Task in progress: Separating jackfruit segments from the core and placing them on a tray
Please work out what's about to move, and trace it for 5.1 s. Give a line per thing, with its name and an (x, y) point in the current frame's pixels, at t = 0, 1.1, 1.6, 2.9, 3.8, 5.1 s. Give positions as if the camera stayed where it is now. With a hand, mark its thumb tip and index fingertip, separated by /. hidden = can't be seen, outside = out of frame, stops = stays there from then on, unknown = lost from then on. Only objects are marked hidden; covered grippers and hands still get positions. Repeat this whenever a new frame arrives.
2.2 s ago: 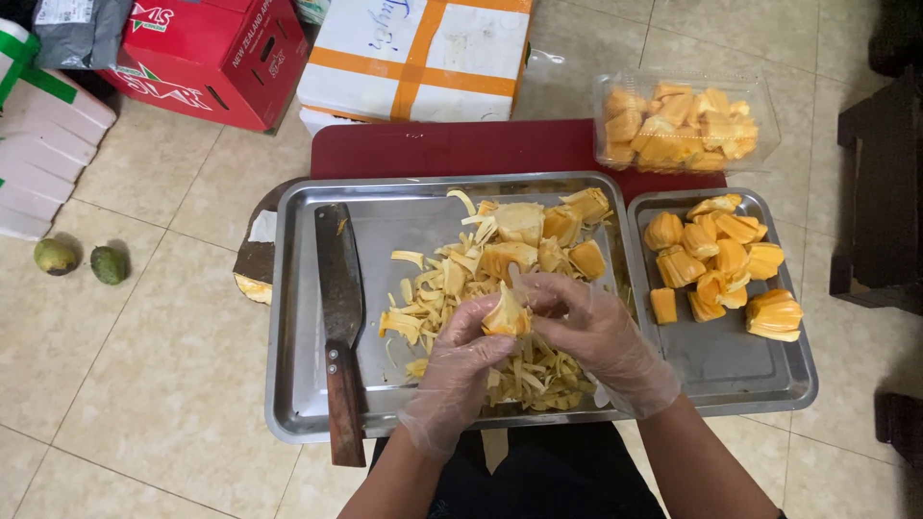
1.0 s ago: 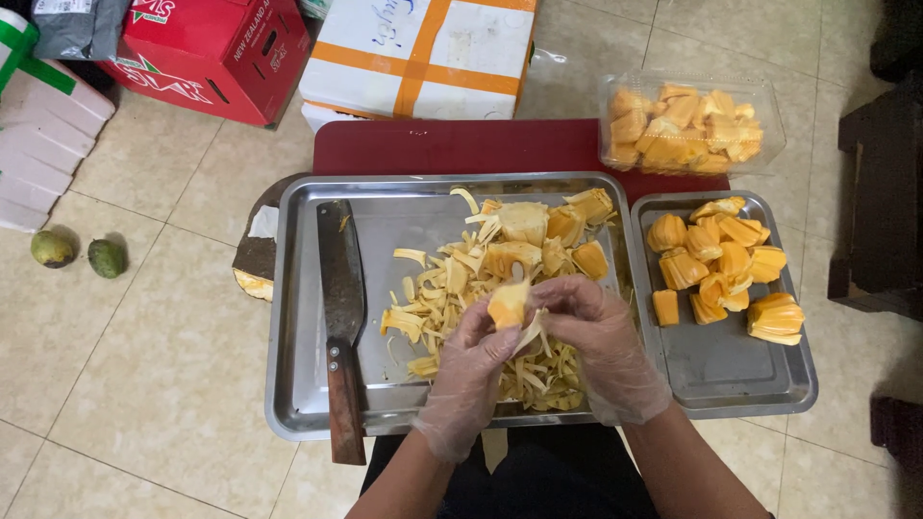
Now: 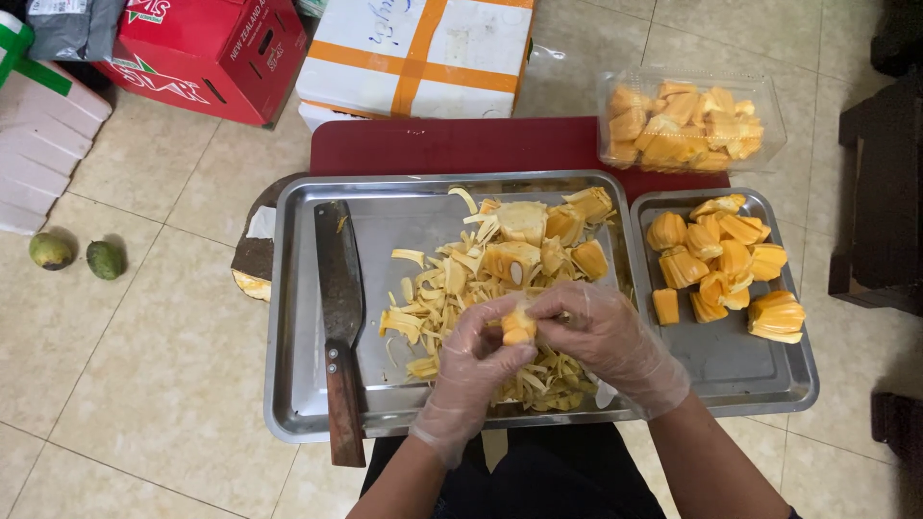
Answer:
yellow jackfruit segment: (518, 327) (478, 343) (490, 347) (492, 328) (506, 289) (761, 320)
left hand: (533, 350)/(518, 306) (507, 332)/(502, 282) (481, 329)/(498, 280) (475, 308)/(506, 297) (502, 299)/(485, 277) (528, 206)/(501, 154)
right hand: (539, 320)/(532, 317) (571, 325)/(549, 334) (512, 343)/(521, 342) (531, 323)/(562, 318) (528, 299)/(538, 306) (750, 301)/(778, 270)

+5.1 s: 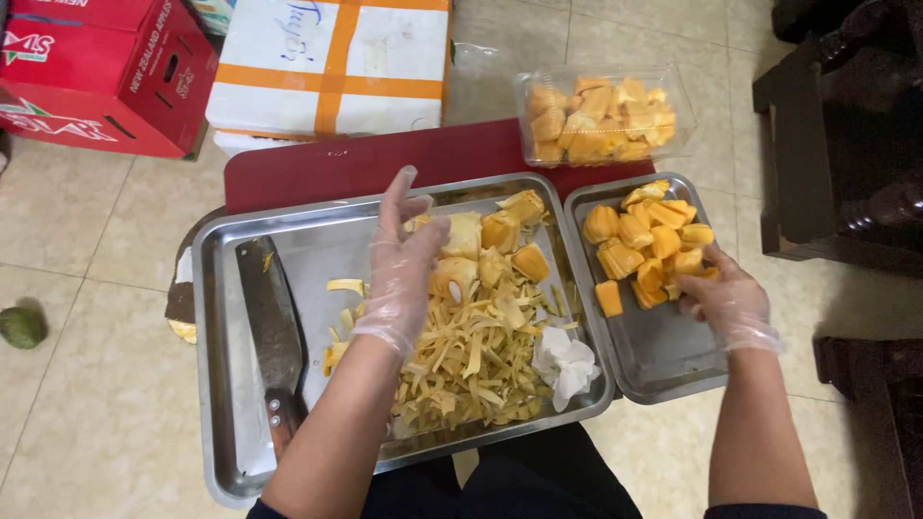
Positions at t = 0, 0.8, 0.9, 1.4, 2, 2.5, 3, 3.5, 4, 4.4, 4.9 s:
yellow jackfruit segment: (689, 298) (661, 311) stops
yellow jackfruit segment: (531, 262) (526, 258) (526, 261) (507, 276) (466, 315) (468, 305) (437, 296) stops
left hand: (442, 223)/(409, 172) (418, 264)/(409, 239) (425, 267)/(417, 243) (524, 317)/(500, 291) (479, 337)/(443, 257) (478, 338)/(459, 266) (446, 314)/(421, 259) (449, 310)/(427, 264) (434, 309)/(419, 269) (439, 309)/(422, 273) (444, 312)/(427, 275)
right hand: (679, 279)/(702, 246) (523, 269)/(524, 244) (524, 270)/(529, 253) (502, 289)/(517, 248) (461, 319)/(462, 305) (512, 273)/(512, 270) (454, 319)/(472, 260) (442, 316)/(440, 289) (459, 313)/(458, 310) (450, 323)/(452, 313) (455, 311)/(467, 318)

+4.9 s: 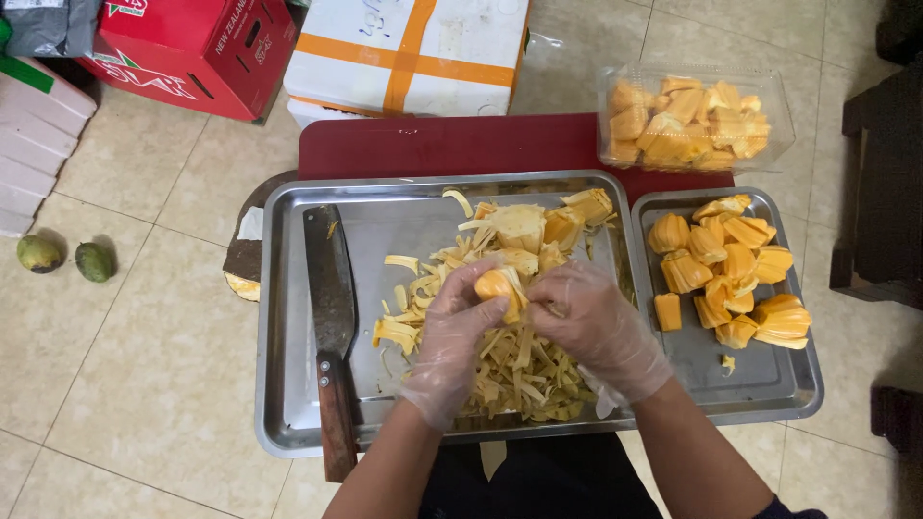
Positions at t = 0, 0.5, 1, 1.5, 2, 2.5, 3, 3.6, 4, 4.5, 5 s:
yellow jackfruit segment: (499, 288) (501, 290) (484, 288) (490, 289) (500, 284) (564, 327) (761, 322) (760, 311) stops
left hand: (510, 300)/(496, 261) (528, 307)/(512, 270) (489, 300)/(493, 252) (475, 299)/(483, 241) (493, 300)/(458, 232) (553, 335)/(547, 296) (505, 316)/(426, 232) (435, 292)/(439, 282) (440, 293)/(438, 273) (449, 298)/(444, 277) (451, 292)/(445, 269)
right hand: (519, 301)/(530, 309) (534, 302)/(539, 306) (581, 271)/(588, 271) (544, 293)/(546, 298) (534, 314)/(535, 269) (560, 360)/(560, 310) (751, 337)/(770, 322) (770, 328)/(767, 331) (732, 364)/(736, 369) (614, 317)/(595, 286) (585, 274)/(578, 217)

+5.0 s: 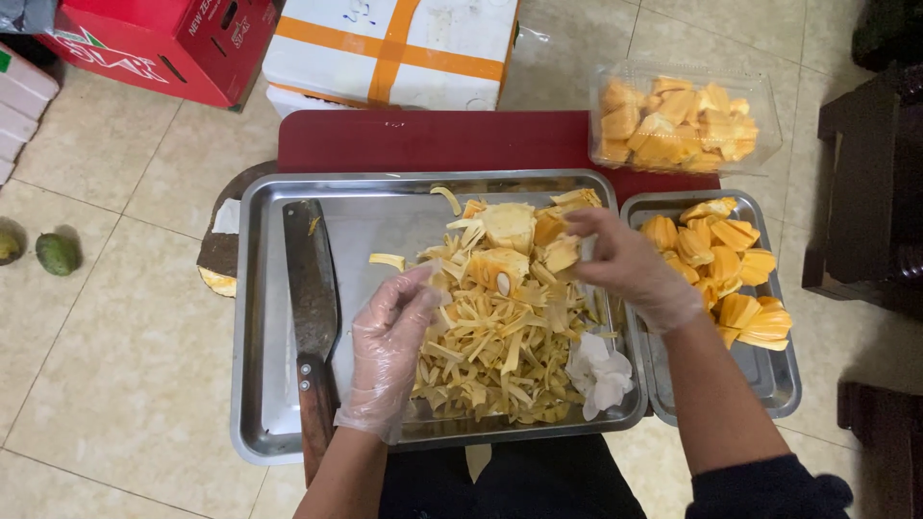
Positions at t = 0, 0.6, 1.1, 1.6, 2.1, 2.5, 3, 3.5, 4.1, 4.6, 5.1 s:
jackfruit segment with pale fibres: (560, 254) (523, 284) (500, 284) (495, 280) (493, 286) (490, 291) (502, 311) (477, 292) (460, 290) (471, 290) (478, 296)
left hand: (436, 293)/(430, 268) (525, 305)/(513, 255) (499, 285)/(489, 252) (499, 297)/(469, 246) (476, 285)/(474, 260) (493, 292)/(476, 277) (509, 314)/(488, 276) (465, 304)/(444, 256) (446, 292)/(445, 263) (467, 295)/(451, 269) (482, 304)/(463, 274)
right hand: (571, 274)/(566, 216) (550, 292)/(543, 247) (507, 317)/(509, 256) (526, 305)/(533, 250) (510, 316)/(506, 266) (519, 314)/(504, 272) (578, 270)/(569, 219) (545, 290)/(554, 263) (636, 248)/(630, 246) (492, 302)/(499, 306) (500, 310)/(508, 321)

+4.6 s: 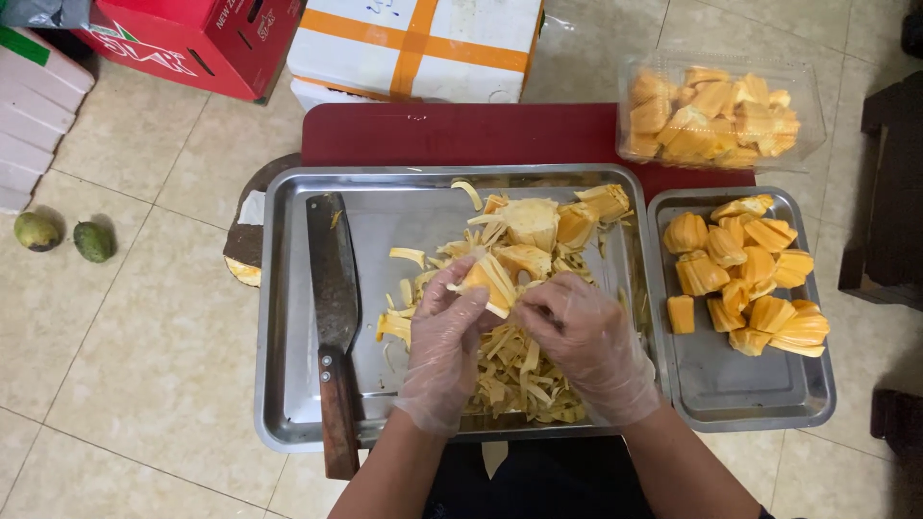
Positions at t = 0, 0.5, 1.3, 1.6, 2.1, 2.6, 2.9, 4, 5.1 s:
jackfruit segment with pale fibres: (489, 284) (496, 290) (508, 298) (513, 313) (514, 295) (514, 290) (512, 290) (528, 333) (530, 317)
left hand: (485, 289)/(469, 262) (500, 298)/(481, 267) (511, 300)/(499, 271) (523, 304)/(525, 279) (524, 319)/(503, 257) (527, 310)/(498, 257) (527, 305)/(504, 264) (533, 337)/(527, 276) (530, 337)/(513, 250)
right hand: (510, 297)/(517, 301) (518, 305)/(526, 316) (530, 295)/(535, 309) (561, 296)/(565, 295) (576, 296)/(582, 298) (575, 296)/(588, 297) (536, 312)/(540, 305) (578, 275)/(576, 286) (553, 320)/(531, 293)

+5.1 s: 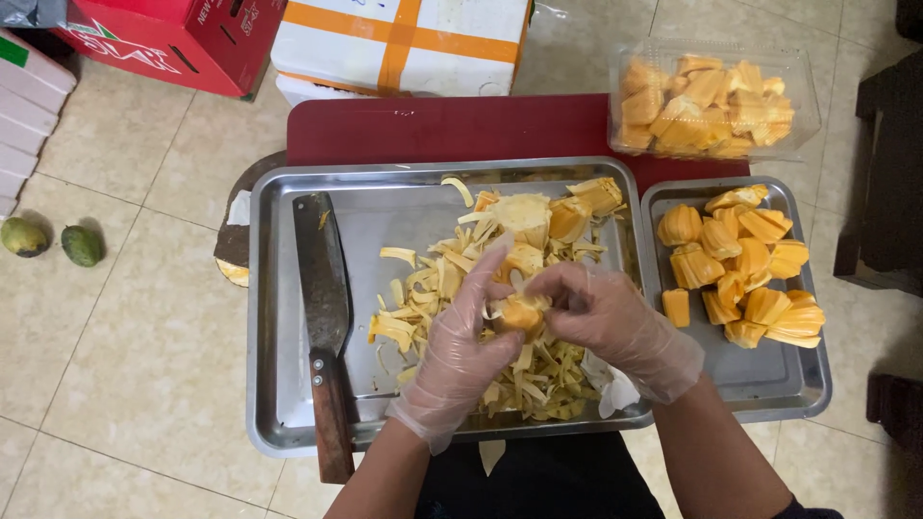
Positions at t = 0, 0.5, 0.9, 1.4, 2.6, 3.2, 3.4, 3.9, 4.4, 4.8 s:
jackfruit segment with pale fibres: (519, 314) (523, 340) (524, 314) (506, 293) (511, 306) (516, 314) (518, 318) (518, 312) (508, 302) (499, 294)
left hand: (519, 335)/(501, 247) (524, 363)/(506, 257) (524, 334)/(471, 230) (527, 304)/(496, 254) (525, 326)/(492, 251) (514, 331)/(499, 240) (513, 329)/(503, 243) (512, 327)/(497, 238) (520, 321)/(482, 238) (522, 326)/(486, 236)
right hand: (543, 317)/(521, 290) (560, 341)/(544, 315) (553, 318)/(556, 298) (544, 314)/(553, 298) (526, 310)/(535, 301) (534, 318)/(545, 313) (539, 316)/(545, 313) (535, 312)/(539, 310) (563, 299)/(562, 284) (557, 301)/(553, 305)

